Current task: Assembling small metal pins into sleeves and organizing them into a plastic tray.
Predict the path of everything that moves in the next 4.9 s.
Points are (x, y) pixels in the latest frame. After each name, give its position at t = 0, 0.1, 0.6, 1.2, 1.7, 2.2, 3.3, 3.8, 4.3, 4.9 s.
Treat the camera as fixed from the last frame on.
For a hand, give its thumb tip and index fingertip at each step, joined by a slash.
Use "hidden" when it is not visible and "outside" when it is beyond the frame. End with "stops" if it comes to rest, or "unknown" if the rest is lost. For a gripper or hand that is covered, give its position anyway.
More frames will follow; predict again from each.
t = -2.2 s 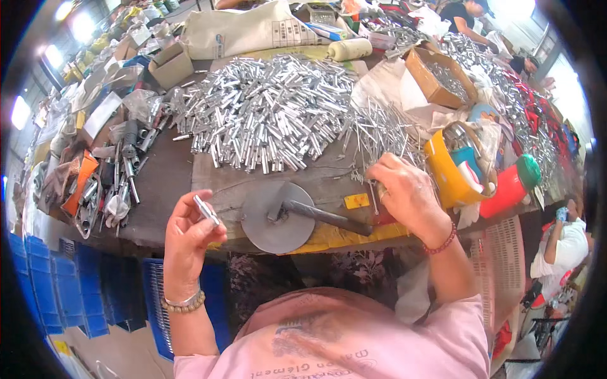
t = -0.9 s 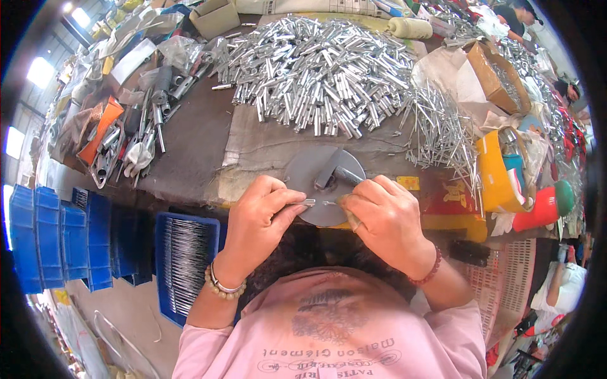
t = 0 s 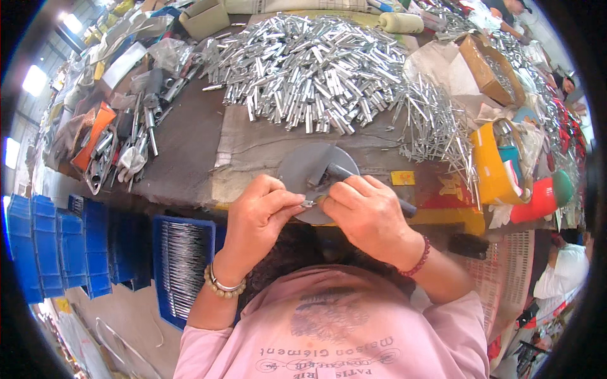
silver metal sleeve: (305, 204) (303, 204) (305, 204) (305, 203) (305, 203) (305, 203) (298, 205) (294, 210) (182, 264) (173, 285)
thin metal pin: (317, 202) (317, 203) (337, 202) (324, 200) (322, 199) (339, 202) (322, 226) (309, 242) (203, 274) (189, 291)
left hand: (300, 210)/(298, 199) (298, 211)/(296, 201) (297, 209)/(297, 200) (298, 210)/(298, 199) (301, 209)/(297, 201) (298, 209)/(298, 197) (290, 207)/(290, 190) (300, 227)/(280, 192) (189, 268)/(177, 263) (174, 288)/(167, 288)
right hand: (337, 216)/(333, 210) (337, 218)/(332, 210) (392, 156)/(390, 149) (325, 205)/(323, 197) (322, 202)/(325, 200) (374, 195)/(361, 169) (343, 239)/(347, 229) (316, 263)/(311, 245) (363, 196)/(359, 176) (367, 197)/(363, 178)

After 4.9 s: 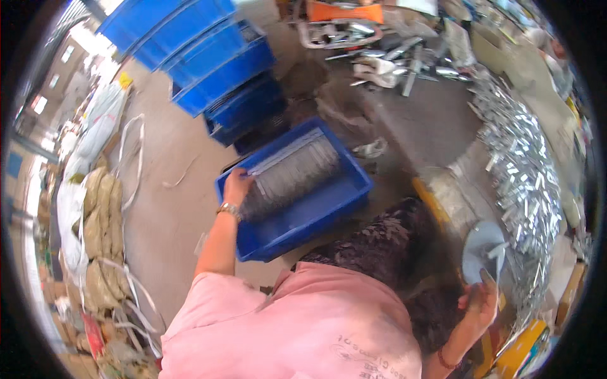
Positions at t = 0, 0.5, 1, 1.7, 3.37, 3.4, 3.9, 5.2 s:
handful of silver sleeves: hidden hidden (500, 189) (467, 182) stops
thin metal pin: hidden hidden hidden hidden (512, 289) (518, 281) (468, 270) (469, 274)
left hand: (249, 177)/(242, 170) (421, 153)/(429, 132) (498, 197)/(509, 189) (468, 193)/(476, 192) (462, 255)/(469, 248) (463, 255)/(468, 248) (454, 252)/(463, 246) (451, 253)/(459, 248)
right hand: (476, 288)/(483, 274) (454, 287)/(458, 276) (453, 287)/(462, 277) (449, 285)/(459, 276) (516, 288)/(530, 275) (516, 288)/(527, 276) (472, 286)/(476, 284) (516, 281)/(519, 277)

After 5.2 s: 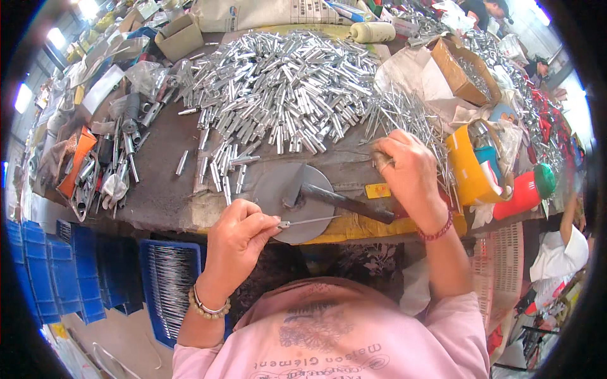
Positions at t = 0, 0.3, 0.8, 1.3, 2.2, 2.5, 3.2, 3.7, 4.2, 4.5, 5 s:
dark metal hammer: (337, 200) (337, 200) (337, 200) (337, 200) (340, 212) (314, 202) (328, 189) stops
silver metal sleeve: (282, 225) (283, 225) (286, 222) (287, 222) (286, 222) (281, 217) (295, 206) (280, 218) (267, 227) (182, 260) (167, 316)
thin metal pin: (314, 220) (316, 220) (302, 217) (295, 221) (316, 219) (304, 215) (323, 219) (297, 246) (286, 255) (207, 280) (185, 321)
left hand: (275, 231)/(273, 222) (277, 231)/(275, 222) (276, 228)/(277, 218) (278, 226)/(276, 216) (278, 229)/(278, 219) (272, 223)/(274, 215) (298, 215)/(291, 206) (263, 237)/(253, 211) (275, 247)/(253, 217) (190, 270)/(176, 259) (169, 317)/(163, 316)
right hand: (380, 155)/(378, 149) (367, 149)/(364, 144) (306, 221)/(305, 214) (308, 226)/(302, 216) (352, 239)/(329, 221) (336, 225)/(324, 209) (339, 235)/(341, 215) (308, 268)/(301, 255) (304, 277)/(296, 262) (338, 215)/(330, 198) (339, 206)/(334, 191)

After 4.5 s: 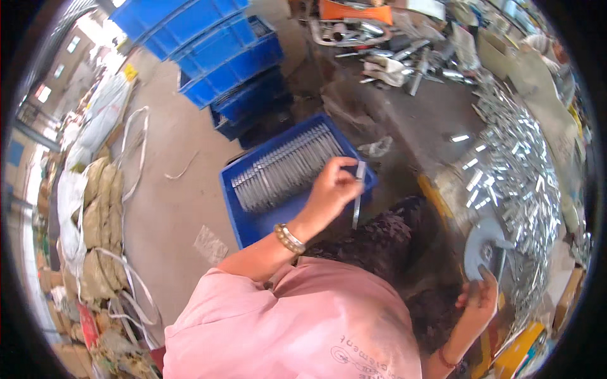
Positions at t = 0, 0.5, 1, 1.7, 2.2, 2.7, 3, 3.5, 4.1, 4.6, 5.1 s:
silver metal sleeve: (360, 172) (251, 171) hidden hidden hidden hidden hidden hidden hidden hidden hidden
thin metal pin: (357, 207) (257, 192) hidden hidden hidden hidden hidden hidden hidden hidden hidden
silver metal sleeve: hidden hidden hidden (463, 175) (472, 224) (471, 244) (472, 247) (469, 247) (465, 244) (464, 250) (465, 249)
thin metal pin: hidden hidden hidden hidden hidden hidden (499, 309) (482, 278) (473, 260) (473, 256) (474, 270)
left hand: (359, 186)/(355, 165) (253, 174)/(246, 167) (278, 129)/(276, 124) (451, 192)/(468, 171) (463, 227)/(479, 205) (460, 243)/(478, 236) (463, 246)/(473, 245) (462, 248)/(470, 243) (460, 247)/(469, 241) stops
right hand: (473, 284)/(481, 270) (479, 281)/(484, 269) (462, 281)/(466, 271) (506, 315)/(513, 307) (530, 267)/(547, 255) (529, 277)/(540, 263) (498, 323)/(500, 314) (480, 298)/(484, 290) (475, 278)/(477, 273) (469, 276)/(470, 273) (524, 274)/(523, 270)

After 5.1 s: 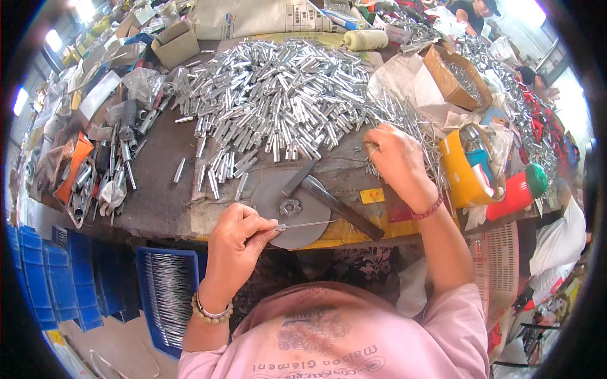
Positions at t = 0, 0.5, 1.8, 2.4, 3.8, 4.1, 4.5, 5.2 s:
dark metal hammer: (332, 202) (332, 202) (332, 202) (332, 202) (316, 202) (320, 192) stops
silver metal sleeve: (278, 227) (271, 231) (283, 224) (283, 225) (283, 227) (281, 230) (275, 222) (206, 242)
thin metal pin: (309, 224) (303, 228) (299, 218) (299, 221) (307, 223) (304, 233) (297, 249) (230, 271)
left hand: (273, 234)/(270, 225) (267, 237)/(265, 229) (274, 230)/(272, 221) (275, 231)/(274, 221) (276, 230)/(272, 224) (277, 238)/(275, 228) (262, 239)/(250, 213) (217, 257)/(195, 235)
right hand: (372, 144)/(368, 142) (354, 154)/(355, 154) (301, 222)/(299, 215) (299, 225)/(297, 220) (336, 219)/(325, 194) (328, 240)/(328, 232) (310, 272)/(310, 257) (319, 246)/(315, 220)

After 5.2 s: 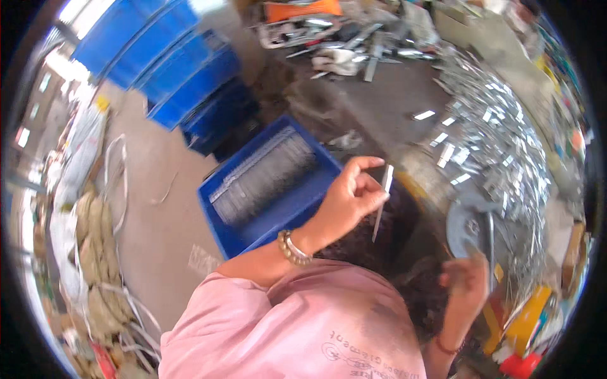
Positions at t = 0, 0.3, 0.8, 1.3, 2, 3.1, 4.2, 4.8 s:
silver metal sleeve: (387, 179) (235, 178) (224, 187) hidden hidden hidden hidden hidden
thin metal pin: (378, 218) (245, 199) (235, 205) hidden hidden hidden hidden hidden
silver metal sleeve: hidden hidden hidden hidden (434, 147) (458, 231) (452, 230) (451, 230)
thin metal pin: hidden hidden hidden hidden hidden (505, 276) (461, 241) (462, 234)
left hand: (385, 198)/(380, 165) (242, 187)/(234, 176) (227, 190)/(220, 185) (291, 120)/(291, 114) (428, 153)/(439, 138) (448, 230)/(460, 230) (443, 227)/(452, 221) (441, 226)/(452, 221)
right hand: (452, 266)/(465, 248) (469, 255)/(476, 238) (471, 255)/(477, 241) (449, 261)/(454, 248) (445, 246)/(453, 233) (504, 288)/(507, 285) (464, 262)/(466, 261) (459, 255)/(461, 253)

